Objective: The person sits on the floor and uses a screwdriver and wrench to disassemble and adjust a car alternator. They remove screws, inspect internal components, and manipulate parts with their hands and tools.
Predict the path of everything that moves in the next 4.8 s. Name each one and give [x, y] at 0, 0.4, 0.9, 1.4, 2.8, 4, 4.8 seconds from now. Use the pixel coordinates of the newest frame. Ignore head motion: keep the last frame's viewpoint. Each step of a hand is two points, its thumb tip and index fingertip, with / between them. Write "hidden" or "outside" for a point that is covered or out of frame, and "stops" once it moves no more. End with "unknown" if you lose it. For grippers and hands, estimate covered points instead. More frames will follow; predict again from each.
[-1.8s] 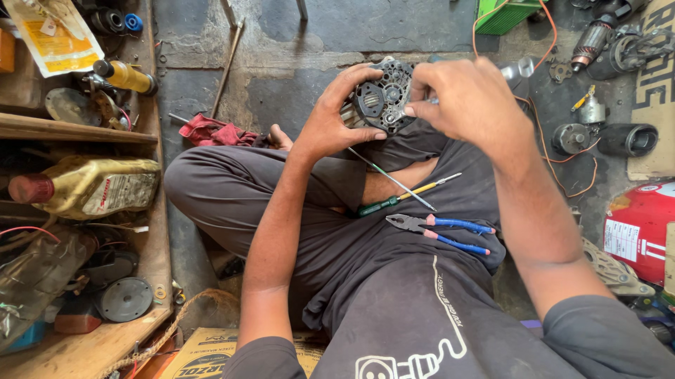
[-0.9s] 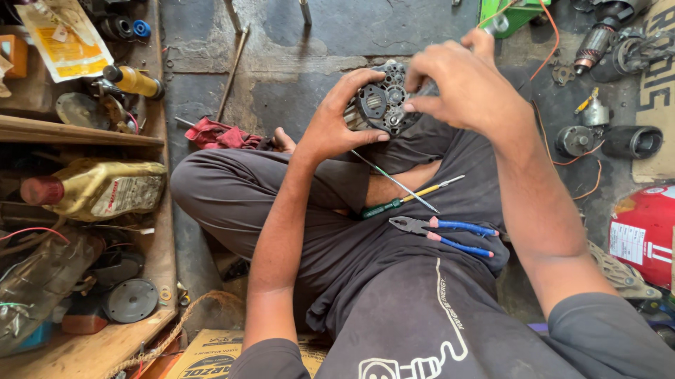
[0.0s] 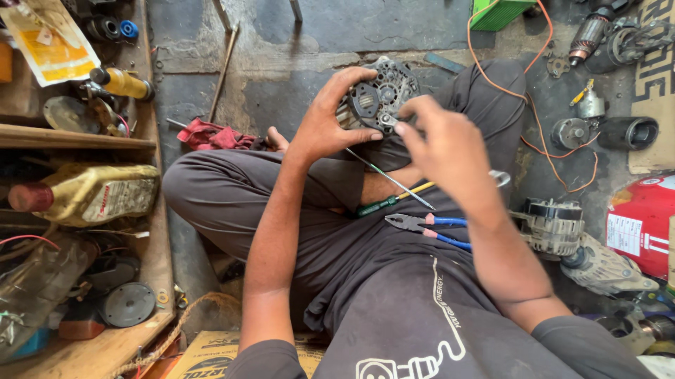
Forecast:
silver ring wrench: [444, 148] [455, 87] [463, 98] [446, 127] [453, 142] [444, 154] [440, 195]
left hand: [380, 136]/[370, 74] [379, 137]/[371, 74] [379, 138]/[370, 74] [380, 137]/[371, 74] [380, 137]/[370, 73] [381, 140]/[371, 77] [305, 56]/[301, 47]
right hand: [400, 123]/[409, 116] [404, 112]/[407, 103] [400, 113]/[421, 104] [409, 118]/[415, 108] [402, 111]/[419, 111] [394, 123]/[410, 121] [427, 171]/[427, 155]

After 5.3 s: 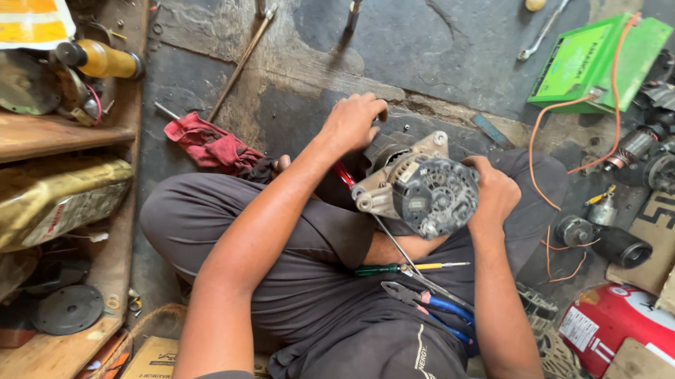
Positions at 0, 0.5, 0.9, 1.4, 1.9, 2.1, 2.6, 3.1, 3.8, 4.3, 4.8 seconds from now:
small metal screw: hidden hidden hidden [525, 167] [449, 203] [449, 202] [452, 203] [452, 200] [454, 186] hidden hidden
left hand: [376, 132]/[382, 118] [366, 133]/[372, 131] [361, 135]/[369, 130] [362, 131]/[359, 113] [357, 117]/[352, 94] [356, 115]/[351, 92] [355, 112]/[348, 87] [356, 116]/[348, 89] [355, 120]/[347, 91] [355, 118]/[347, 90] [365, 112]/[357, 86]
right hand: [463, 171]/[466, 165] [454, 146]/[455, 135] [414, 133]/[414, 125] [523, 170]/[532, 158] [451, 204]/[458, 201] [449, 199]/[458, 197] [453, 204]/[457, 195] [455, 202]/[456, 194] [454, 193]/[459, 177] [452, 191]/[464, 184] [476, 229]/[479, 221]

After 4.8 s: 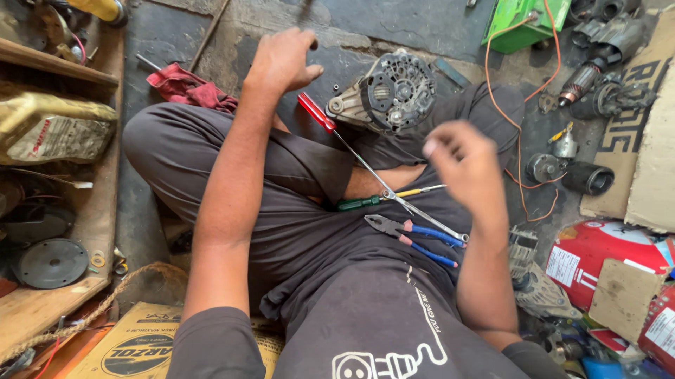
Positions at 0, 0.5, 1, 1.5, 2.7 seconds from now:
green-handled screwdriver with yellow shaft: [390, 197] [390, 200] [424, 220] [509, 202] [465, 97]
left hand: [322, 71]/[312, 46] [331, 79]/[322, 55] [329, 82]/[321, 59] [330, 82]/[322, 59] [328, 74]/[322, 55]
right hand: [428, 146]/[431, 138] [414, 197]/[406, 192] [433, 217]/[427, 208] [518, 210]/[486, 193] [445, 96]/[443, 86]

